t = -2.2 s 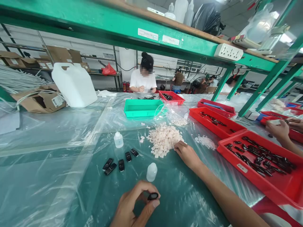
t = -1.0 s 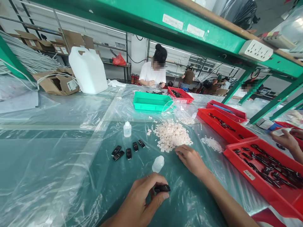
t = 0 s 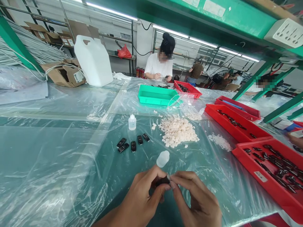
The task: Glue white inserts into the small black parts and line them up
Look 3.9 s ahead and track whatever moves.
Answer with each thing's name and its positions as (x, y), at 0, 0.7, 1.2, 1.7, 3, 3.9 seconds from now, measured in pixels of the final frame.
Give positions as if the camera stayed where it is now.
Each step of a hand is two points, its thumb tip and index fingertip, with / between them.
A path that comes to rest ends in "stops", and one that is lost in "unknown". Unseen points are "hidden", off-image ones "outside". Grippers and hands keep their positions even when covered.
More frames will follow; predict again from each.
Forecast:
right hand: (174, 183)/(170, 181) (209, 156)/(206, 153) (213, 141)/(215, 139) (214, 143)/(216, 140) (177, 182)/(172, 180) (176, 189)/(170, 180)

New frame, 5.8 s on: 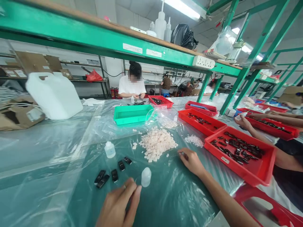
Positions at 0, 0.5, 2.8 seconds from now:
small black plastic part: (100, 177) (100, 173) (125, 172)
translucent glue squeeze bottle: (146, 177) (146, 177) (153, 167)
left hand: (139, 184)/(138, 199) (109, 168)/(107, 164) (126, 174)/(129, 171)
right hand: (177, 156)/(178, 153) (177, 155)/(178, 155) (151, 177)/(150, 169)

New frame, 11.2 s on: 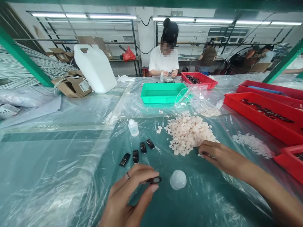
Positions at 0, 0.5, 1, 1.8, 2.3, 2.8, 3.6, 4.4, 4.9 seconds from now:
small black plastic part: (154, 180) (147, 186) (135, 187) (138, 179) (143, 183) (148, 186) (150, 205) (157, 202) hidden
small white insert: hidden (156, 183) (141, 181) (146, 176) (152, 181) (158, 186) (160, 207) (165, 203) hidden
left hand: (151, 183)/(161, 177) (150, 186)/(156, 185) (142, 185)/(146, 190) (148, 177)/(151, 185) unknown
right hand: (200, 153)/(199, 158) (165, 186)/(159, 194) (155, 183)/(140, 193) (171, 157)/(168, 146) (236, 138)/(237, 136) (212, 162)/(212, 166) (163, 215)/(165, 206) (163, 224)/(160, 202) (277, 107)/(273, 108)

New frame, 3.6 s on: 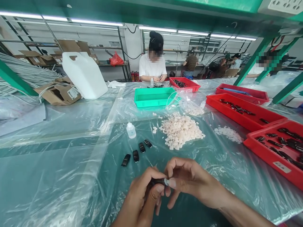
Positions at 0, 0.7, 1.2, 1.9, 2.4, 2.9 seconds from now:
small black plastic part: (126, 160) (126, 160) (126, 160) (126, 160) (127, 156) (154, 162)
translucent glue squeeze bottle: (174, 168) (174, 168) (174, 168) (174, 168) (174, 168) (173, 157)
right hand: (170, 183)/(169, 181) (170, 193)/(166, 179) (241, 104)/(239, 105) (194, 134)/(191, 134) (178, 179)/(170, 166) (172, 161)/(168, 148)

